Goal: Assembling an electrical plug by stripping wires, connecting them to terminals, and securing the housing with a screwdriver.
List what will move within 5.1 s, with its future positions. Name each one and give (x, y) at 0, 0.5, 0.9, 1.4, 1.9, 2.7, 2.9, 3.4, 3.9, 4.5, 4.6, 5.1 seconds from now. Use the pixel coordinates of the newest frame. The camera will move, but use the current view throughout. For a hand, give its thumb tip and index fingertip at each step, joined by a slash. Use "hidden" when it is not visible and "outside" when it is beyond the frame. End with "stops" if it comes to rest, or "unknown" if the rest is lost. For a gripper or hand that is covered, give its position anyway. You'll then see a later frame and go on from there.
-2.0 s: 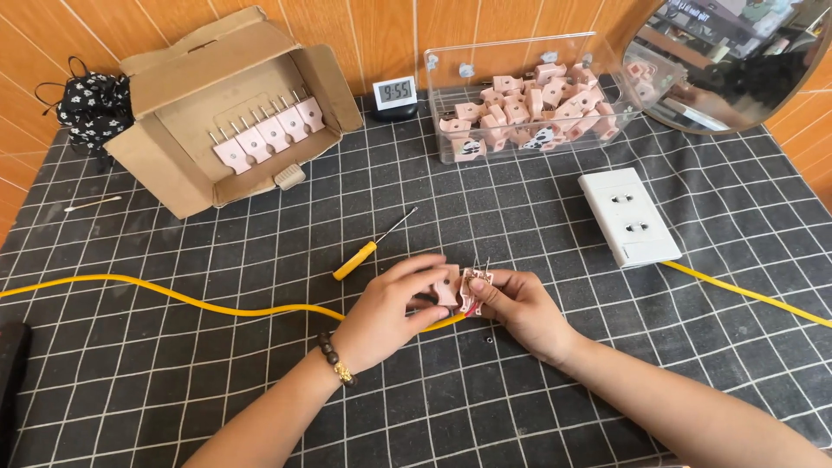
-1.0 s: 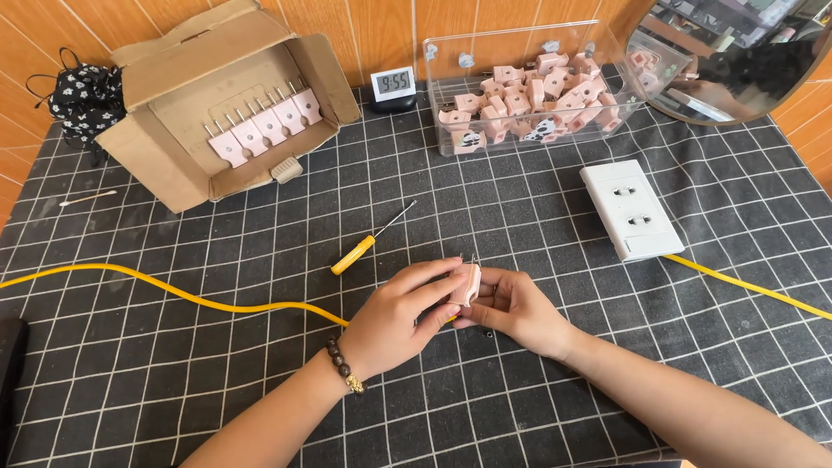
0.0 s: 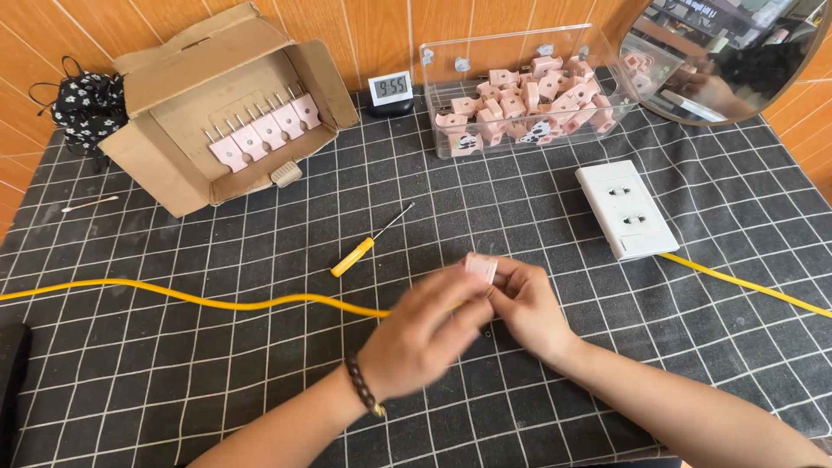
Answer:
pink plug on yellow cord: (480, 269) (495, 253) (487, 255) (470, 274) (461, 282) (452, 291) (459, 291) (497, 243) (495, 237) (488, 240) stops
yellow-handled screwdriver: (365, 244) (365, 244) (365, 244) (365, 244) (365, 244) (365, 244) (365, 244) (359, 228) (392, 247) (402, 276) (401, 276) (416, 278)
small dark screw: hidden hidden hidden (436, 271) (463, 287) (453, 295) (460, 293) hidden hidden hidden hidden hidden
left hand: (483, 335)/(491, 302) (475, 353)/(473, 359) (459, 339)/(460, 349) (433, 283)/(430, 266) (441, 289)/(432, 254) (451, 298)/(435, 257) (410, 263)/(402, 240) (362, 225)/(357, 216) (401, 256)/(397, 240) (418, 275)/(420, 276) (419, 275)/(420, 276) (438, 296)/(432, 273)
right hand: (472, 283)/(461, 266) (484, 262)/(482, 247) (479, 266)/(475, 255) (463, 289)/(457, 257) (457, 299)/(447, 261) (450, 306)/(442, 288) (454, 300)/(446, 292) (496, 242)/(480, 248) (485, 245)/(485, 240) (478, 251)/(480, 245) (476, 252)/(479, 245) (476, 261)/(485, 253)

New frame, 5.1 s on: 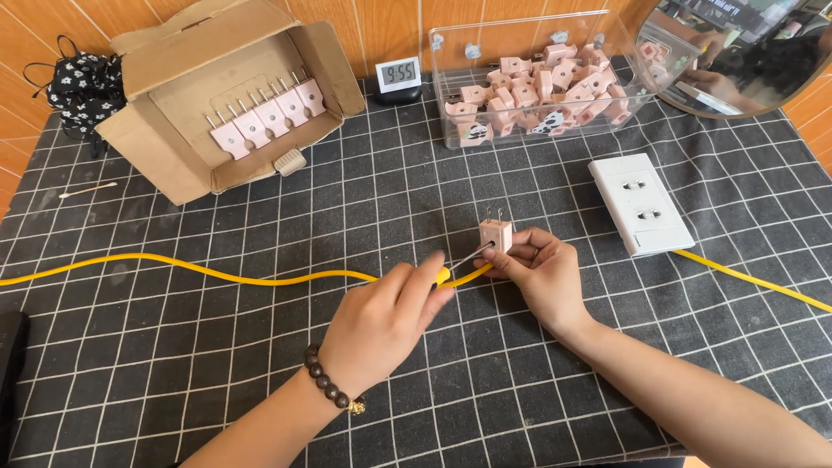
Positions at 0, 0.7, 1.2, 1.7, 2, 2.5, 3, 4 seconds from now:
yellow-handled screwdriver: (439, 276) (439, 277) (430, 275) (444, 285) (446, 281) (456, 284) (459, 283) (446, 271)
left hand: (449, 291)/(444, 267) (438, 297)/(439, 291) (437, 287)/(431, 271) (448, 298)/(451, 286) (447, 295)/(442, 290) (449, 294)/(446, 297) (454, 300)/(455, 288) (436, 283)/(434, 267)

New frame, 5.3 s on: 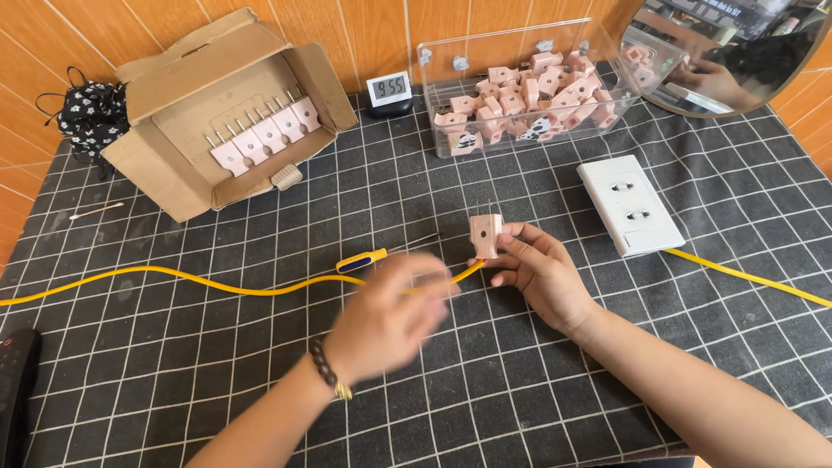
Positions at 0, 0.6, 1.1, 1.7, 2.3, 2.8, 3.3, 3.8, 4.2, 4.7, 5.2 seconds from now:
pink plug on yellow cord: (485, 235) (467, 295) (401, 260) (423, 271) (444, 282) stops
white power socket block: (630, 205) (630, 205) (630, 205) (468, 283) (471, 298) (463, 280) stops
left hand: (440, 304)/(450, 290) (451, 313)/(455, 266) (393, 250)/(400, 237) (419, 271)/(424, 247) (450, 297)/(454, 267) (452, 312)/(431, 234) (455, 320)/(435, 250) (456, 319)/(436, 251) (457, 319)/(432, 240) (457, 320)/(432, 239) (456, 319)/(436, 252)
right hand: (503, 239)/(496, 236) (480, 286)/(461, 298) (575, 224)/(636, 175) (489, 319)/(474, 256) (482, 336)/(463, 263) (483, 321)/(473, 234) (480, 320)/(467, 241) (479, 319)/(463, 247) (480, 321)/(466, 240) (479, 321)/(465, 241) (480, 320)/(463, 249)

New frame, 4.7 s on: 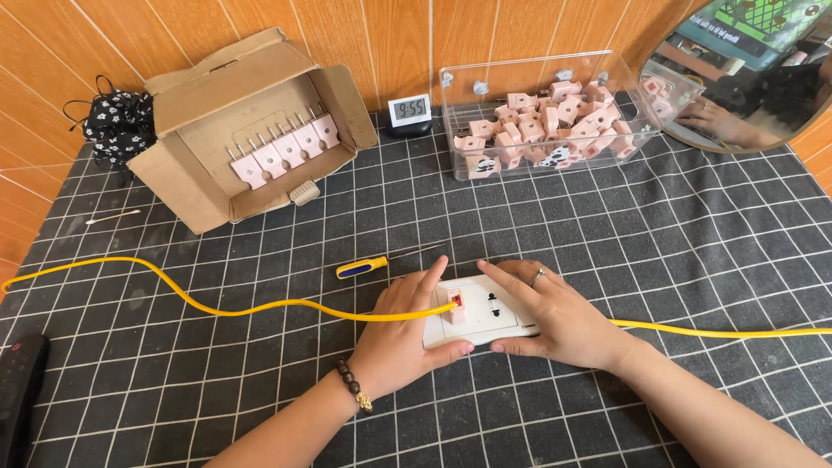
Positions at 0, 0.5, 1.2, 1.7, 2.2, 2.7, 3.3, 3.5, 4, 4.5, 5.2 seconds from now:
left hand: (468, 348)/(447, 265) (468, 347)/(450, 277) (468, 347)/(447, 270) (468, 346)/(451, 277) (468, 346)/(451, 277) (467, 346)/(452, 283) (468, 346)/(449, 272) (467, 346)/(448, 276) (468, 346)/(448, 274) (469, 347)/(443, 263) (467, 346)/(450, 283)

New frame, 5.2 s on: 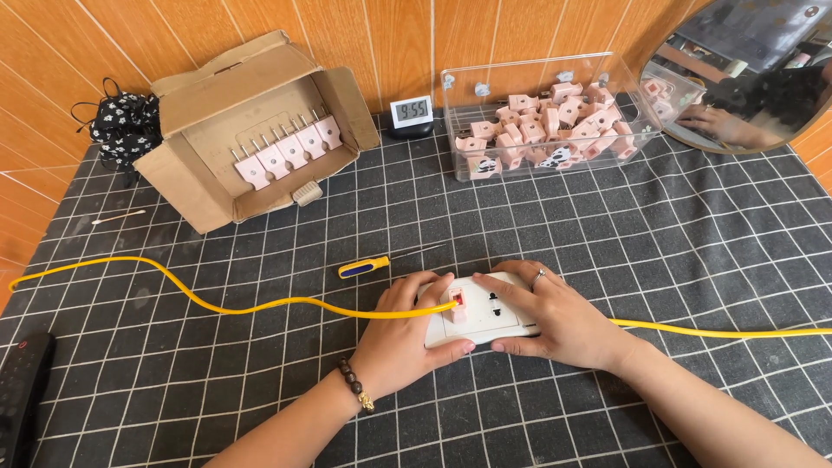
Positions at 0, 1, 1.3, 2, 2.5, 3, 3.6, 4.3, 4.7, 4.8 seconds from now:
left hand: (468, 345)/(451, 282) (468, 345)/(451, 282) (470, 346)/(446, 262) (468, 345)/(451, 282) (468, 345)/(452, 281) (468, 345)/(452, 280) (468, 345)/(451, 281) (468, 345)/(450, 272) (468, 345)/(452, 283) (467, 345)/(452, 283)
right hand: (492, 348)/(476, 278) (493, 348)/(475, 278) (492, 351)/(484, 260) (492, 349)/(476, 278) (492, 348)/(476, 276) (492, 350)/(478, 273) (492, 349)/(474, 278) (493, 350)/(481, 268) (492, 349)/(476, 277) (493, 349)/(477, 277)

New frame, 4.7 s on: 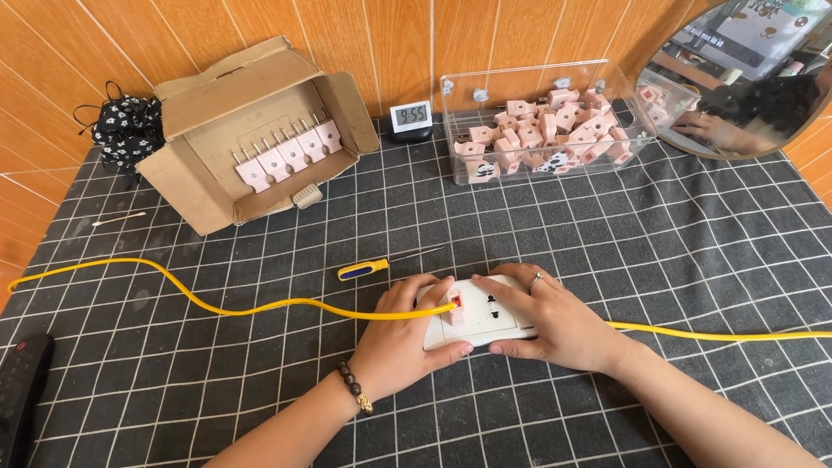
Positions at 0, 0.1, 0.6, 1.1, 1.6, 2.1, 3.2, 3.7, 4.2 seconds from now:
pink plug on yellow cord: (455, 307) (455, 307) (455, 307) (455, 307) (455, 307) (471, 319) (503, 297) (501, 294) (493, 291)
white power socket block: (481, 312) (481, 313) (480, 313) (480, 313) (481, 313) (482, 331) (482, 314) (478, 311) (477, 305)
left hand: (467, 347)/(452, 285) (466, 347)/(451, 285) (467, 347)/(452, 285) (466, 347)/(450, 282) (467, 347)/(448, 277) (483, 361)/(466, 294) (472, 347)/(449, 283) (468, 341)/(444, 279) (463, 337)/(443, 268)
right hand: (491, 351)/(475, 279) (491, 351)/(476, 279) (491, 351)/(475, 280) (491, 351)/(476, 278) (491, 352)/(479, 274) (470, 345)/(466, 307) (503, 316)/(497, 286) (498, 317)/(496, 284) (492, 336)/(488, 266)

